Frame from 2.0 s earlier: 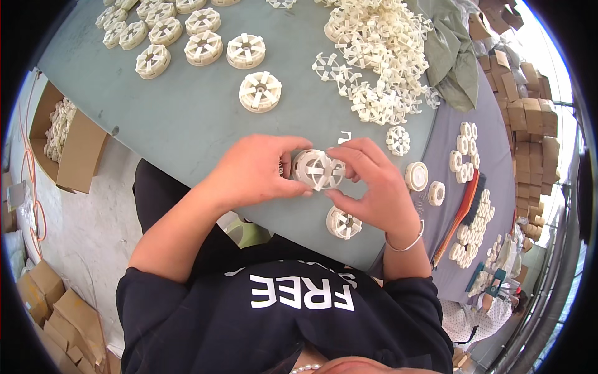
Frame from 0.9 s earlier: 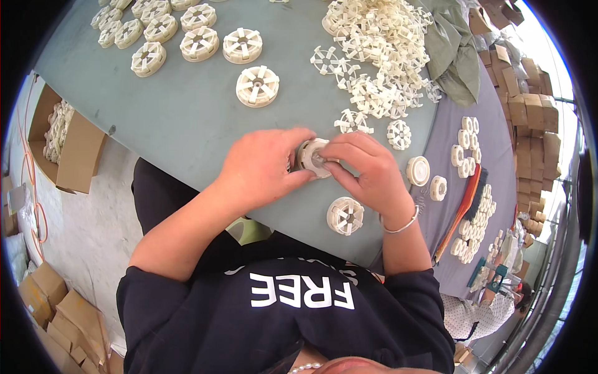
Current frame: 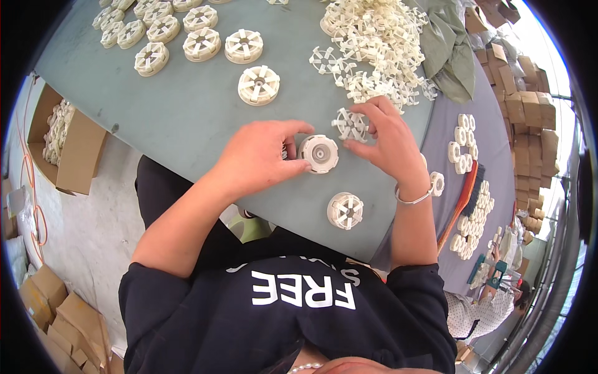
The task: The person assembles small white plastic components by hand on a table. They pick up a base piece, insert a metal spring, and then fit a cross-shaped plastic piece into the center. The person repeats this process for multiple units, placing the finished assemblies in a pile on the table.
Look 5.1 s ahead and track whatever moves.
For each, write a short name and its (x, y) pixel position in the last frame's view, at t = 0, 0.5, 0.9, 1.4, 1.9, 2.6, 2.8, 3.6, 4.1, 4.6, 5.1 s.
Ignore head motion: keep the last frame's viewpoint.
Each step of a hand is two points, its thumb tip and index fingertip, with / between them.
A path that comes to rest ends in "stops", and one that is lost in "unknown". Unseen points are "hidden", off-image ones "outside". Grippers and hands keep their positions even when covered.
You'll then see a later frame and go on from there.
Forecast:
round white plastic base: (319, 154) (320, 153) (318, 153) (287, 109) (274, 52) stops
white spoked plastic insert: (350, 124) (351, 142) (320, 153) (288, 107) (274, 50) stops
round white spoked assembly: (258, 85) (258, 85) (258, 85) (258, 80) (223, 65) stops
round white spoked assembly: (346, 210) (346, 210) (346, 210) (346, 210) (338, 200) (254, 72) stops
round white plastic base: (422, 164) (422, 164) (422, 164) (422, 164) (422, 164) (364, 173) (365, 192) (327, 173) (333, 174) (332, 177) (338, 177)
white spoked plastic insert: (396, 129) (396, 129) (396, 129) (404, 133) (398, 148) (384, 169) (402, 163) (382, 219) (354, 224) stops
bunch of metal springs: (285, 151) hidden hidden hidden hidden hidden hidden (295, 163) (301, 184) (303, 185) hidden
metal coil spring: hidden hidden hidden hidden hidden hidden hidden hidden (391, 208) (335, 177) (336, 178)
left hand: (303, 167)/(310, 135) (318, 168)/(322, 135) (314, 160)/(312, 132) (288, 135)/(281, 85) (325, 214)/(345, 188) (336, 190)/(358, 165) (321, 179)/(339, 162) (318, 168)/(318, 144) (318, 192)/(331, 162) (317, 195)/(326, 163) (326, 197)/(336, 166)
right hand: (349, 142)/(355, 111) (351, 164)/(355, 127) (326, 176)/(324, 138) (390, 138)/(402, 115) (385, 161)/(399, 130) (365, 184)/(373, 151) (385, 170)/(390, 142) (384, 220)/(398, 213) (383, 215)/(392, 201) (336, 188)/(342, 182) (354, 237)/(358, 210)

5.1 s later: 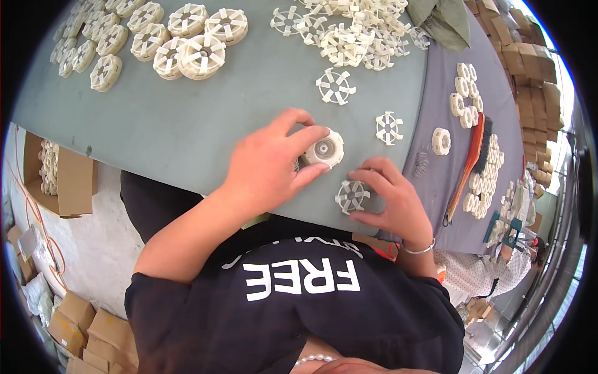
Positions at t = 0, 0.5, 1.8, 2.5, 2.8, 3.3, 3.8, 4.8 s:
round white plastic base: (323, 148) (323, 149) (318, 145) (250, 59) stops
white spoked plastic insert: (352, 196) (370, 173) (322, 145) (250, 56) stops
round white plastic base: (441, 141) (441, 141) (441, 141) (431, 124) (347, 150) (324, 158) (316, 168) (308, 166)
white spoked plastic insert: (389, 128) (389, 128) (389, 128) (389, 128) (389, 128) (389, 116) (356, 151) (321, 169)
bunch of metal springs: hidden hidden hidden (248, 138) (284, 169) hidden hidden hidden
left hand: (317, 171)/(321, 135) (316, 171)/(317, 128) (301, 157)/(309, 121) (282, 127)/(278, 83) (315, 171)/(324, 115) (311, 178)/(326, 139) (303, 189)/(322, 143) (306, 186)/(300, 146)
right hand: (356, 210)/(355, 180) (379, 178)/(375, 149) (321, 167)/(319, 129) (415, 135)/(433, 115) (336, 171)/(345, 127) (390, 129)/(394, 116) (353, 166)/(355, 143) (334, 183)/(328, 150)

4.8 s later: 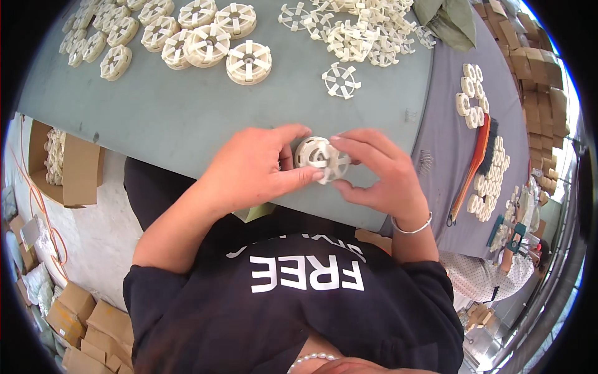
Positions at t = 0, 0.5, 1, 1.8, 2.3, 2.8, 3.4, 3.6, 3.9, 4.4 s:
round white plastic base: (314, 157) (306, 153) (264, 85) (257, 86) stops
white spoked plastic insert: (327, 162) (302, 152) (258, 84) stops
round white plastic base: hidden hidden hidden (387, 75) (382, 87) (336, 151) (333, 156) stops
white spoked plastic insert: (341, 80) (341, 80) (341, 80) (341, 80) (341, 80) (341, 80) (330, 69) (374, 110) (376, 175) (375, 164)
round white plastic base: hidden hidden hidden (394, 116) (385, 130) stops
bunch of metal springs: hidden hidden hidden hidden hidden hidden (274, 148) (288, 156) (308, 182) (310, 203)
left hand: (312, 178)/(307, 139) (294, 171)/(297, 129) (248, 115)/(254, 92) (317, 152)/(332, 135) (354, 97)/(378, 80) (310, 169)/(330, 147) (287, 115)/(300, 126) (284, 119)/(302, 127) (322, 152)/(332, 154) (323, 182)/(331, 179)
right hand: (340, 177)/(334, 142) (303, 177)/(299, 138) (463, 61)/(477, 65) (369, 102)/(372, 67) (373, 185)/(368, 173) (400, 145)/(396, 139) (334, 92)/(328, 82) (375, 126)/(373, 117) (383, 177)/(393, 163) (343, 205)/(343, 198)

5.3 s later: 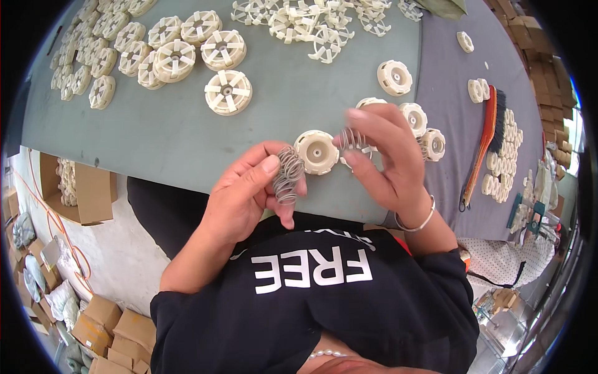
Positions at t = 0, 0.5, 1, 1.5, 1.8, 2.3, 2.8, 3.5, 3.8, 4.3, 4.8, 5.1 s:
white spoked plastic insert: (358, 154) (358, 154) (358, 154) (358, 154) (358, 154) (358, 154) (358, 154) (358, 154) (358, 154) (358, 154) (369, 177) (369, 166)
bunch of metal springs: (288, 175) (285, 168) (310, 170) (311, 168) (288, 173) (281, 184) (283, 180) (283, 186) (260, 173) (289, 172) (284, 176) (265, 171)
metal coil spring: (352, 139) (319, 152) (320, 151) (320, 151) (320, 151) (320, 151) (320, 151) (320, 151) (320, 151) (319, 153) (320, 158) (320, 158)
metal coil spring: hidden hidden hidden hidden (369, 136) (331, 160) (348, 177) (406, 124) (415, 115) (417, 120) stops
left hand: (273, 156)/(298, 158) (274, 160)/(291, 148) (309, 180)/(308, 152) (312, 184)/(303, 157) (296, 160)/(308, 154) (323, 183)/(318, 149) (315, 184)/(322, 182) (319, 189)/(325, 172) (303, 181)/(297, 145) (315, 180)/(308, 131) (312, 186)/(310, 134) (301, 162)/(293, 128)
right hand: (344, 162)/(340, 153) (327, 165)/(329, 157) (322, 182)/(327, 162) (330, 183)/(324, 154) (351, 153)/(362, 126) (338, 177)/(343, 167) (358, 172)/(373, 163) (365, 172)/(366, 151) (417, 122)/(423, 109) (364, 175)/(368, 158) (389, 172)/(398, 157) (375, 186)/(385, 156)

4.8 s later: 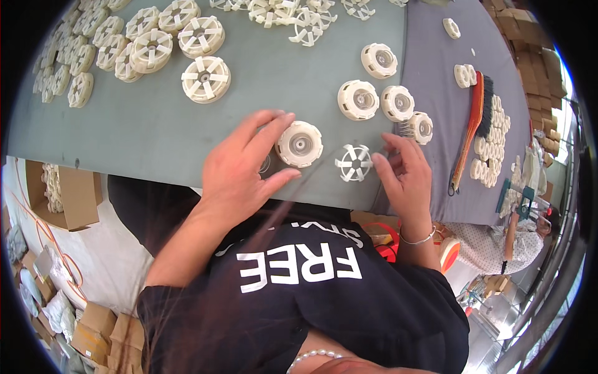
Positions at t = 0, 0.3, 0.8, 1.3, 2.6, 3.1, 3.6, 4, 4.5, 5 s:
round white plastic base: (300, 144) (299, 145) (298, 144) (300, 146) (205, 79) stops
white spoked plastic insert: (353, 163) (353, 151) (306, 144) (303, 147) (205, 77) stops
round white plastic base: (358, 100) (358, 100) (358, 100) (358, 100) (295, 147) (293, 147) (292, 148) (288, 139) (123, 111) (123, 111)
round white plastic base: (378, 61) (378, 61) (378, 61) (378, 61) (378, 61) (378, 61) (378, 61) (378, 61) (378, 61) (272, 138)
white spoked plastic insert: hidden hidden hidden hidden (324, 82) (326, 117) (294, 147) (289, 137) (121, 110) (121, 110)
white spoked plastic insert: hidden hidden hidden hidden hidden hidden hidden hidden (314, 15) (311, 101)
bunch of metal springs: (264, 165) (243, 160) (269, 168) (271, 170) (272, 169) (272, 165) (268, 161) (266, 150) (263, 136) hidden
metal coil spring: (363, 99) (363, 99) (363, 99) (363, 99) (300, 147) (300, 146) hidden hidden hidden hidden
left hand: (294, 173)/(290, 120) (281, 148)/(271, 114) (294, 159)/(287, 122) (291, 162)/(288, 122) (298, 170)/(297, 128) (301, 167)/(302, 128) (292, 162)/(290, 122) (290, 166)/(292, 117) (297, 145)/(277, 82) (284, 169)/(276, 107)
right hand: (374, 157)/(383, 141) (360, 171)/(369, 140) (316, 167)/(329, 135) (311, 169)/(319, 126) (329, 103)/(335, 63) (336, 141)/(345, 97) (307, 170)/(302, 130) (340, 141)/(336, 99) (317, 39)/(319, 20) (335, 87)/(335, 84)

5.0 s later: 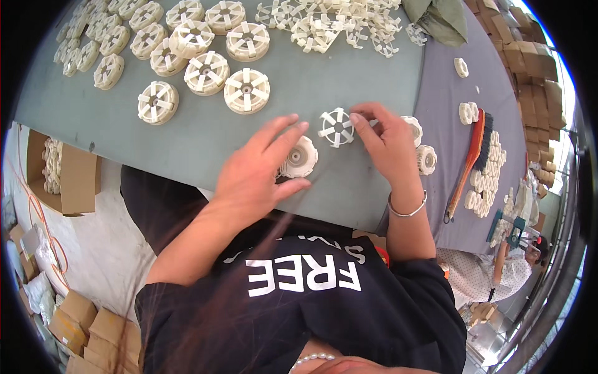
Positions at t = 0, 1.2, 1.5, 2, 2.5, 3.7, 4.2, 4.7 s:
round white plastic base: (296, 156) (295, 156) (294, 167) (219, 44) stops
round white plastic base: (411, 131) (411, 131) (411, 131) (411, 131) (308, 146) (301, 147) (297, 152) (261, 69)
white spoked plastic insert: (336, 127) (297, 156) (293, 166) (218, 42) stops
white spoked plastic insert: hidden hidden hidden hidden (367, 108) (344, 130) (299, 151) (243, 70)
white spoked plastic insert: hidden hidden hidden hidden (364, 87) (370, 110) stops
bunch of metal springs: hidden (265, 163) (269, 175) (247, 140) hidden (273, 158) (269, 160) (223, 129)
metal coil spring: (412, 134) (412, 134) (412, 134) (412, 134) hidden (303, 147) hidden hidden
left hand: (303, 186)/(305, 128) (291, 170)/(289, 121) (294, 186)/(301, 134) (287, 129)/(271, 82) (311, 172)/(320, 126) (300, 175)/(298, 118) (291, 166)/(297, 122) (253, 114)/(241, 73)
right hand: (356, 117)/(355, 113) (314, 173)/(299, 138) (316, 175)/(311, 131) (336, 102)/(339, 64) (378, 100)/(375, 90) (351, 153)/(347, 114) (307, 174)/(305, 139) (421, 175)/(436, 148)

